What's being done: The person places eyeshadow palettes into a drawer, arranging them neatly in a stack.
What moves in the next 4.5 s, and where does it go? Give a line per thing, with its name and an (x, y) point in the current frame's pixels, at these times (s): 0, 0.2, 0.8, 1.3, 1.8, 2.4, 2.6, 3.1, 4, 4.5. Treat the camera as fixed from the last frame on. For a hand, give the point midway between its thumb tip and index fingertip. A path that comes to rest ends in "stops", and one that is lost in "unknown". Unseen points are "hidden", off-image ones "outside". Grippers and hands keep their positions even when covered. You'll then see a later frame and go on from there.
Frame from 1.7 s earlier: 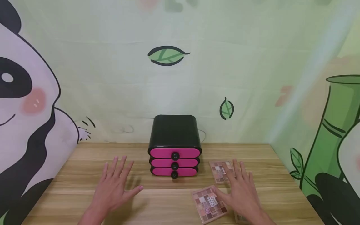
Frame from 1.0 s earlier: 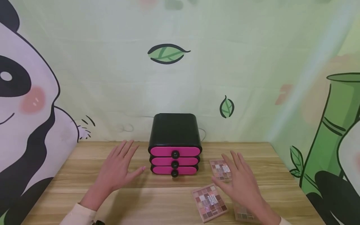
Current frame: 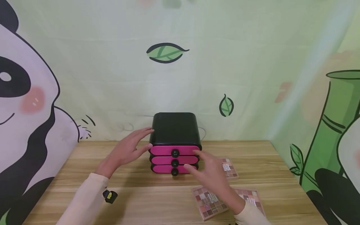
pink drawer with black knob: (175, 151) (175, 151) (175, 151) (175, 150) (175, 153) (175, 159) (175, 161) (175, 165) (176, 173) (176, 174)
right hand: (186, 154) (182, 155) (176, 154) (173, 152) (173, 154) (173, 165) (173, 169) (174, 177) (174, 196) (176, 198)

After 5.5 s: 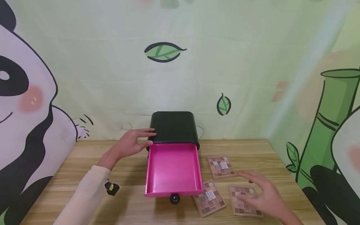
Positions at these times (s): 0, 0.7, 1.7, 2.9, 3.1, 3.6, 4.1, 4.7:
square eyeshadow palette: (245, 201) (245, 201) (245, 200) (244, 186) (242, 181) (232, 171) (215, 161) (188, 160)
right hand: (229, 177) (242, 187) (244, 194) (243, 179) (242, 174) (233, 165) (217, 156) (192, 155)

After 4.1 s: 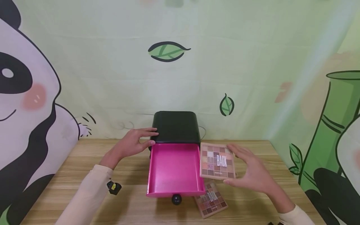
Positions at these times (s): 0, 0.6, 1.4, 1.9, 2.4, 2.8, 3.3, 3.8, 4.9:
square eyeshadow palette: (218, 162) (190, 160) (173, 170) (171, 171) (170, 172) (169, 173) (170, 177) stops
right hand: (220, 157) (195, 155) (178, 164) (175, 164) (174, 164) (174, 165) (186, 156) (210, 153) (223, 159)

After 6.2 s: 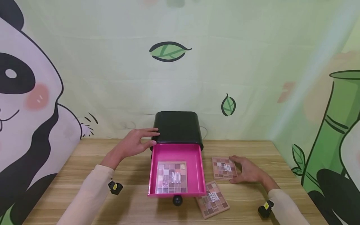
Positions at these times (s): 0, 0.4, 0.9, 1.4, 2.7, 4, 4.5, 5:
square eyeshadow palette: (225, 168) (226, 167) (229, 160) (231, 153) (199, 156) (174, 171) (173, 172) (173, 174)
right hand: (224, 164) (225, 162) (229, 155) (231, 149) (203, 153) (179, 164) stops

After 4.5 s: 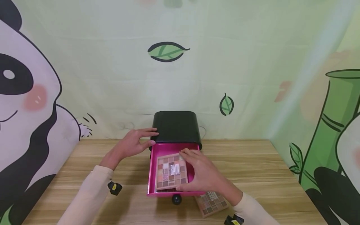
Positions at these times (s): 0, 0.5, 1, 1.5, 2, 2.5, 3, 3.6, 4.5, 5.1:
square eyeshadow palette: (210, 199) (210, 199) (210, 199) (210, 199) (210, 199) (210, 199) (210, 199) (212, 197) (226, 178) (226, 164)
right hand: (176, 164) (177, 165) (192, 158) (208, 165) (210, 178) (210, 185) (210, 189) (213, 187) (227, 172) (228, 159)

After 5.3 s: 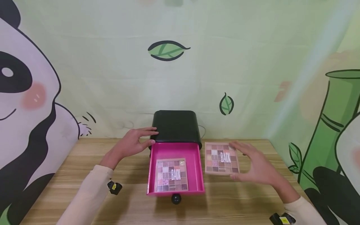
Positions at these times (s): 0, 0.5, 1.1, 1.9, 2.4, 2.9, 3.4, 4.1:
square eyeshadow palette: (222, 159) (202, 157) (181, 162) (174, 167) (173, 169) stops
right hand: (223, 154) (206, 154) (187, 157) (179, 160) (180, 161) (186, 165) (183, 190) (176, 199)

